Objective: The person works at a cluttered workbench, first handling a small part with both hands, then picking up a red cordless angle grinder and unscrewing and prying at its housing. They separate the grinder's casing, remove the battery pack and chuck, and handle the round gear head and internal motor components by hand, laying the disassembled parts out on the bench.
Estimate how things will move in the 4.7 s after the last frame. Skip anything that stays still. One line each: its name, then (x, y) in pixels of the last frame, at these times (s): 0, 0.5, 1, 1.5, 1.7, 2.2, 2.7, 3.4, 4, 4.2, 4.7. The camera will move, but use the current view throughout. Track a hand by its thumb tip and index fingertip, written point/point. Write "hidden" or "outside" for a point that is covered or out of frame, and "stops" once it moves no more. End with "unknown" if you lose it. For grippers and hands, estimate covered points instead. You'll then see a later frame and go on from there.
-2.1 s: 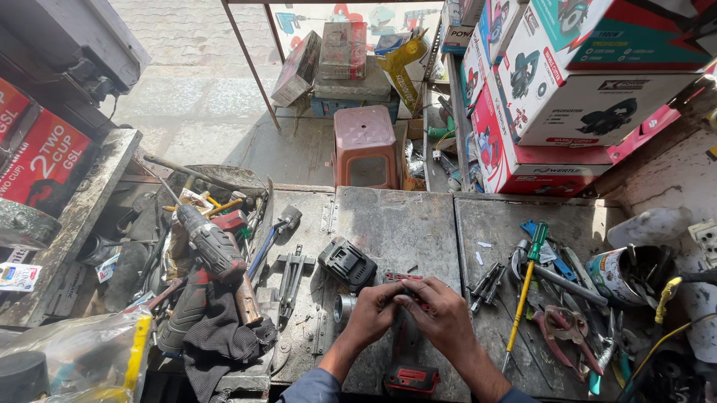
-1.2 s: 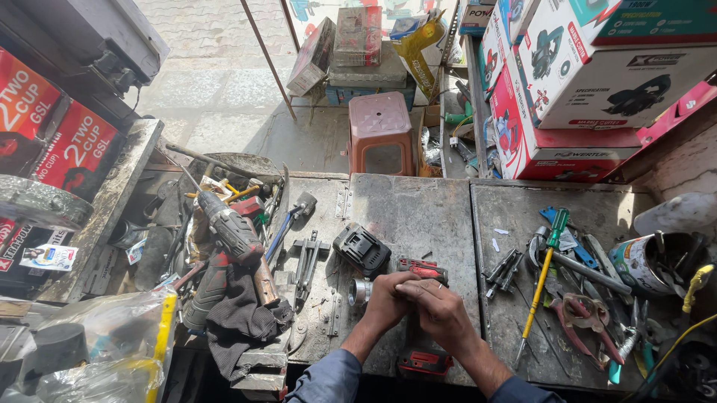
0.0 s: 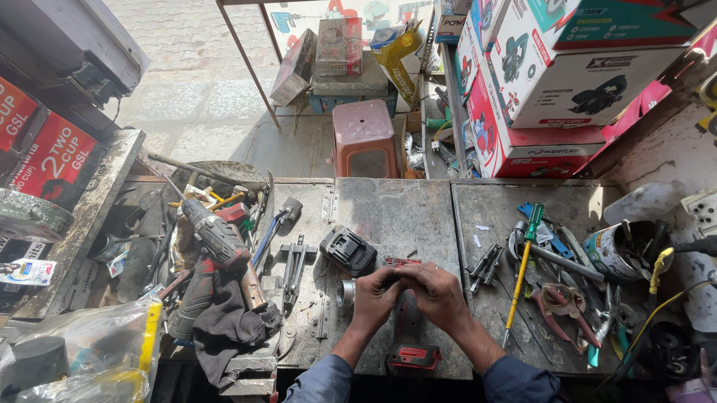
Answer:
small thin screwdriver: (403, 281) (407, 294) (403, 310) (397, 300) (402, 298) (402, 299) (399, 290) (401, 295) (394, 297) (392, 295) (392, 291)
left hand: (406, 279)/(406, 271) (404, 299)/(417, 287) (407, 309)/(409, 295) (403, 299)/(413, 288) (404, 297)/(412, 286) (405, 295)/(403, 286) (397, 295)/(406, 285) (403, 300)/(404, 290) (392, 298)/(404, 287) (394, 294)/(402, 286) (393, 296)/(398, 289)
right hand: (411, 286)/(399, 267) (407, 299)/(406, 284) (412, 315)/(401, 298) (402, 299)/(399, 284) (410, 303)/(400, 285) (411, 300)/(393, 287) (404, 293)/(398, 280) (411, 298)/(402, 286) (402, 305)/(391, 287) (399, 303)/(386, 287) (391, 297)/(389, 283)

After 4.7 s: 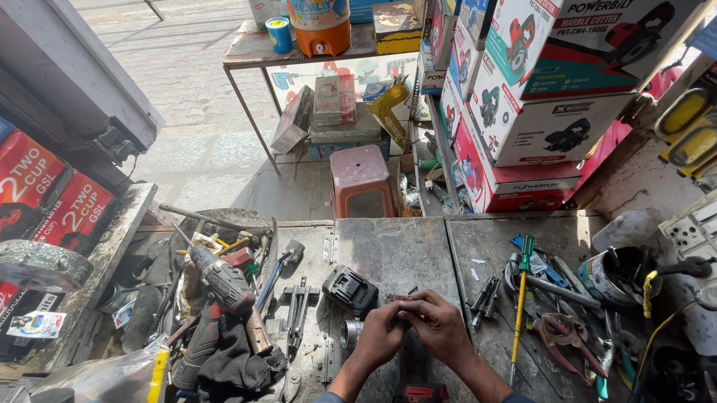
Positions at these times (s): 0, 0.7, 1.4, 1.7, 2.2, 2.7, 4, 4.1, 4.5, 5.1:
left hand: (405, 317)/(410, 311) (406, 315)/(408, 308) (403, 320)/(411, 310) (411, 318)/(412, 313) (403, 317)/(408, 299) (407, 315)/(406, 296) (419, 301)/(400, 304) (415, 299)/(402, 300) (409, 309)/(403, 305) (413, 307)/(408, 301)
right hand: (404, 318)/(401, 304) (409, 318)/(401, 305) (409, 323)/(402, 307) (415, 326)/(402, 310) (404, 318)/(396, 304) (410, 318)/(398, 302) (425, 323)/(422, 303) (426, 325)/(425, 303) (427, 328)/(433, 304) (415, 330)/(417, 316)

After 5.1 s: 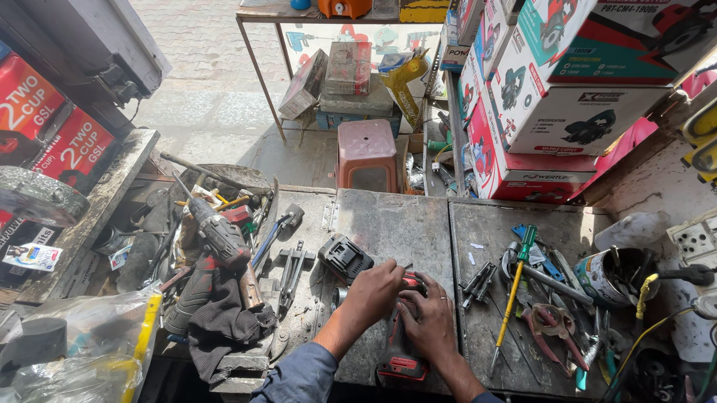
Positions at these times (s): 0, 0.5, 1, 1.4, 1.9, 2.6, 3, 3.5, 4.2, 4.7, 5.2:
red and black cordless power tool body: (402, 324) (406, 317) (407, 310) (422, 312) stops
small thin screwdriver: (400, 287) (398, 286) (376, 276) (353, 286) (355, 301) (362, 308) (374, 313) hidden hidden hidden hidden
left hand: (400, 285)/(396, 278) (398, 280)/(383, 281) (371, 262)/(368, 270) (349, 276)/(347, 284) (356, 290)/(351, 295) (367, 305)/(363, 309) (374, 311)/(366, 316) (393, 310)/(392, 302) (391, 306)/(399, 295) (399, 315)/(400, 305) (402, 315)/(396, 310)
right hand: (400, 307)/(403, 294) (391, 316)/(439, 280) (389, 318)/(433, 276) (412, 335)/(436, 269) (409, 334)/(430, 268) (408, 340)/(435, 277) (406, 340)/(434, 277) (406, 337)/(427, 274) (408, 332)/(430, 275) stops

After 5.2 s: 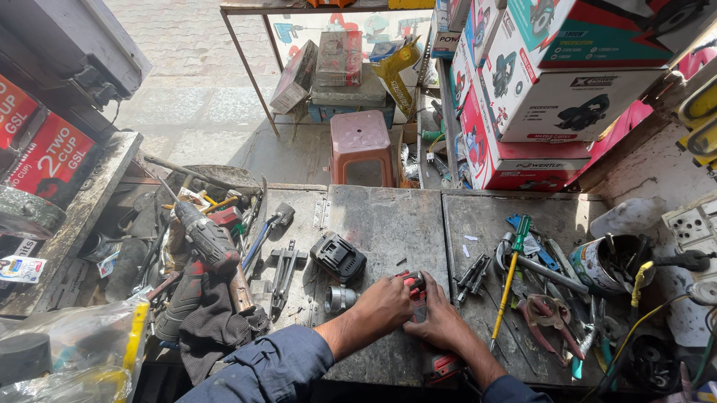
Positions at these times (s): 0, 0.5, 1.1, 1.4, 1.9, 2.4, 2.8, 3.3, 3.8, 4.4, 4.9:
left hand: (399, 311)/(392, 307) (390, 321)/(379, 319) (405, 314)/(405, 303) (406, 308)/(405, 299) (396, 318)/(383, 308) (407, 314)/(406, 305) (410, 315)/(405, 297) (397, 307)/(386, 301) (412, 314)/(412, 305) (403, 305)/(401, 298) (398, 297)/(396, 294)
right hand: (406, 327)/(427, 268) (403, 329)/(427, 268) (404, 328)/(426, 264) (407, 325)/(431, 271) (410, 325)/(432, 277) (411, 325)/(433, 275) (410, 324)/(432, 276) (409, 325)/(431, 278) (411, 323)/(431, 276) (395, 311)/(422, 257) (407, 316)/(428, 269)

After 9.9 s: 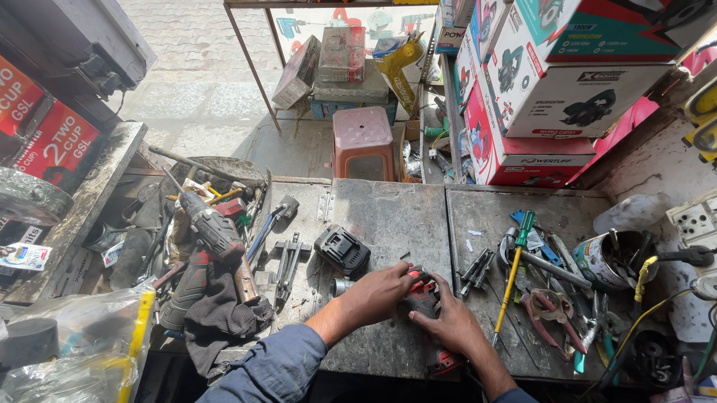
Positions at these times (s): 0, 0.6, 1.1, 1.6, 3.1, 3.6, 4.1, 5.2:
small thin screwdriver: (411, 280) (408, 283) (402, 274) (387, 266) (408, 270) (403, 276) (404, 282) (411, 281)
left hand: (405, 292)/(403, 285) (406, 294)/(392, 291) (404, 276)/(387, 277) (390, 267)/(375, 263) (394, 279)/(389, 277) (390, 283)/(382, 279) (386, 291)/(377, 287) (394, 293)/(395, 282)

